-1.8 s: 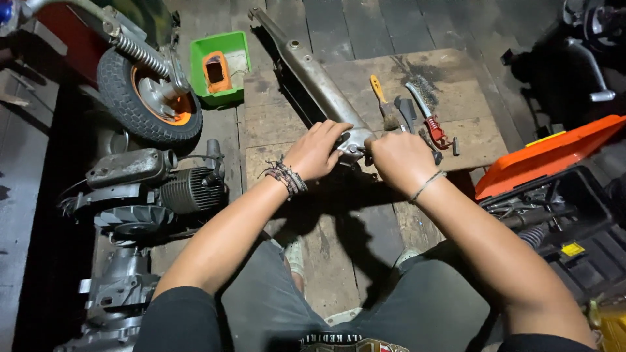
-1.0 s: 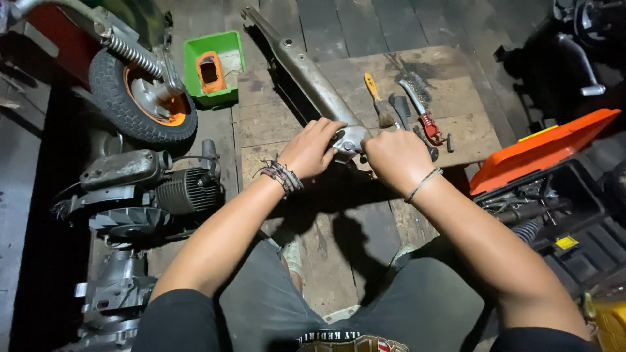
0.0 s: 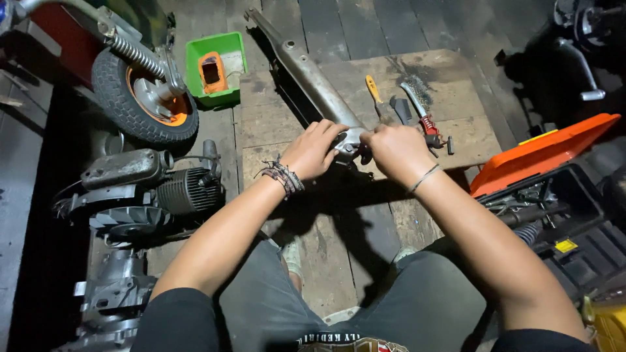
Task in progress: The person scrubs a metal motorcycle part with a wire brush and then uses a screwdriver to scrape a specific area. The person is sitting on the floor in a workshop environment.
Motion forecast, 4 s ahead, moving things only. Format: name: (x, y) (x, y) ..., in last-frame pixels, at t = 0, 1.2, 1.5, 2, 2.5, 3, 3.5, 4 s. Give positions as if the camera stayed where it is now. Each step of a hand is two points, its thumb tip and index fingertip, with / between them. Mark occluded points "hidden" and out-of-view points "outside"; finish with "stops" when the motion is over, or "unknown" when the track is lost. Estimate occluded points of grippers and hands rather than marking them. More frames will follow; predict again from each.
black-handled screwdriver: (401, 146) (399, 131) (399, 132) (400, 136) (406, 150) (401, 150) stops
right hand: (376, 146)/(371, 147) (373, 136)/(368, 136) (372, 137)/(370, 136) (375, 151)/(372, 140) (384, 151)/(389, 154) (380, 154)/(381, 155) stops

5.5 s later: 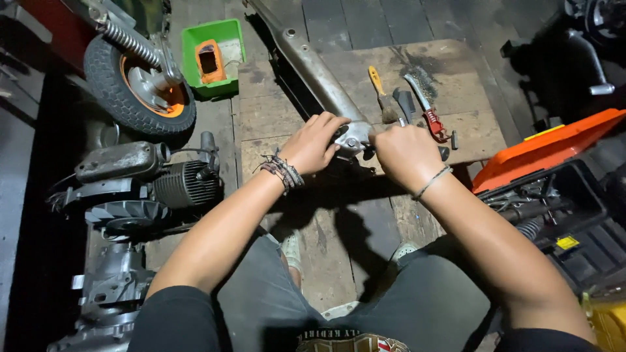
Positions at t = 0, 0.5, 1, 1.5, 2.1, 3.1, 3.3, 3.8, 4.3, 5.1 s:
black-handled screwdriver: (408, 150) (400, 151) (401, 149) (401, 149) (403, 149) (403, 149) (402, 149) (403, 144) (406, 141) (403, 129)
right hand: (388, 147)/(390, 151) (381, 149)/(382, 156) (378, 147)/(381, 153) (376, 143)/(379, 154) (379, 146)/(382, 151) (377, 145)/(383, 151) (379, 147)/(382, 151) (381, 146)/(377, 145) (385, 142)/(376, 139) (380, 128)/(369, 129)

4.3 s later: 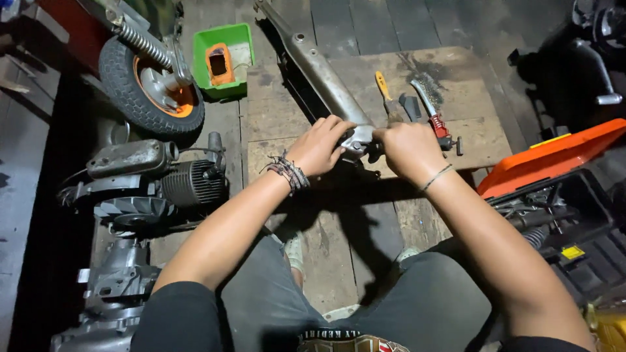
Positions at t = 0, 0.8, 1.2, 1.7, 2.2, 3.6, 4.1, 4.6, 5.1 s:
left hand: (343, 151)/(352, 127) (342, 149)/(352, 126) (342, 149)/(351, 125) (342, 150)/(352, 124) (342, 150)/(349, 122) (340, 151)/(338, 132) stops
right hand: (390, 145)/(381, 142) (385, 132)/(374, 132) (387, 138)/(383, 130) (383, 137)/(378, 135) (387, 139)/(382, 134) (393, 151)/(398, 150) (387, 152)/(389, 155) stops

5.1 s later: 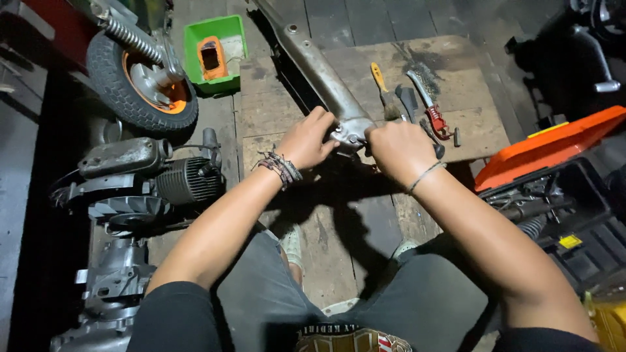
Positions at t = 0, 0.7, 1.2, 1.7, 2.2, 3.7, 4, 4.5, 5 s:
black-handled screwdriver: (404, 147) (405, 146) (404, 139) (403, 138) (405, 141) (406, 126) (400, 118) (404, 121) (410, 144)
right hand: (382, 142)/(384, 148) (381, 146)/(383, 151) (378, 136)/(378, 139) (375, 133)/(380, 141) (381, 141)/(385, 144) (381, 129)/(377, 123) (380, 123)/(372, 124) (382, 125)/(378, 125) (388, 146)/(391, 147)

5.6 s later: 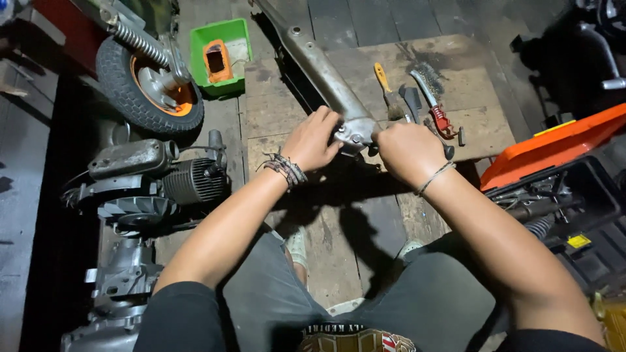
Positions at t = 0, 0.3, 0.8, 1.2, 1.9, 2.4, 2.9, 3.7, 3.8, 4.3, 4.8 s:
black-handled screwdriver: (412, 149) (411, 146) (408, 144) (413, 133) (400, 113) (404, 120) (411, 153) (391, 173) stops
left hand: (340, 146)/(339, 124) (348, 148)/(348, 134) (347, 147)/(345, 137) (345, 144)/(343, 130) (344, 145)/(347, 122) (342, 144)/(346, 121) (344, 144)/(344, 127) (344, 144)/(344, 130) stops
right hand: (390, 149)/(392, 149) (390, 145)/(393, 148) (390, 145)/(389, 145) (391, 132)/(386, 132) (378, 128)/(377, 126) (382, 124)/(378, 127) (387, 156)/(392, 152) (370, 156)/(378, 148) (370, 158)/(376, 150) (369, 161)/(374, 146) (369, 156)/(373, 145)

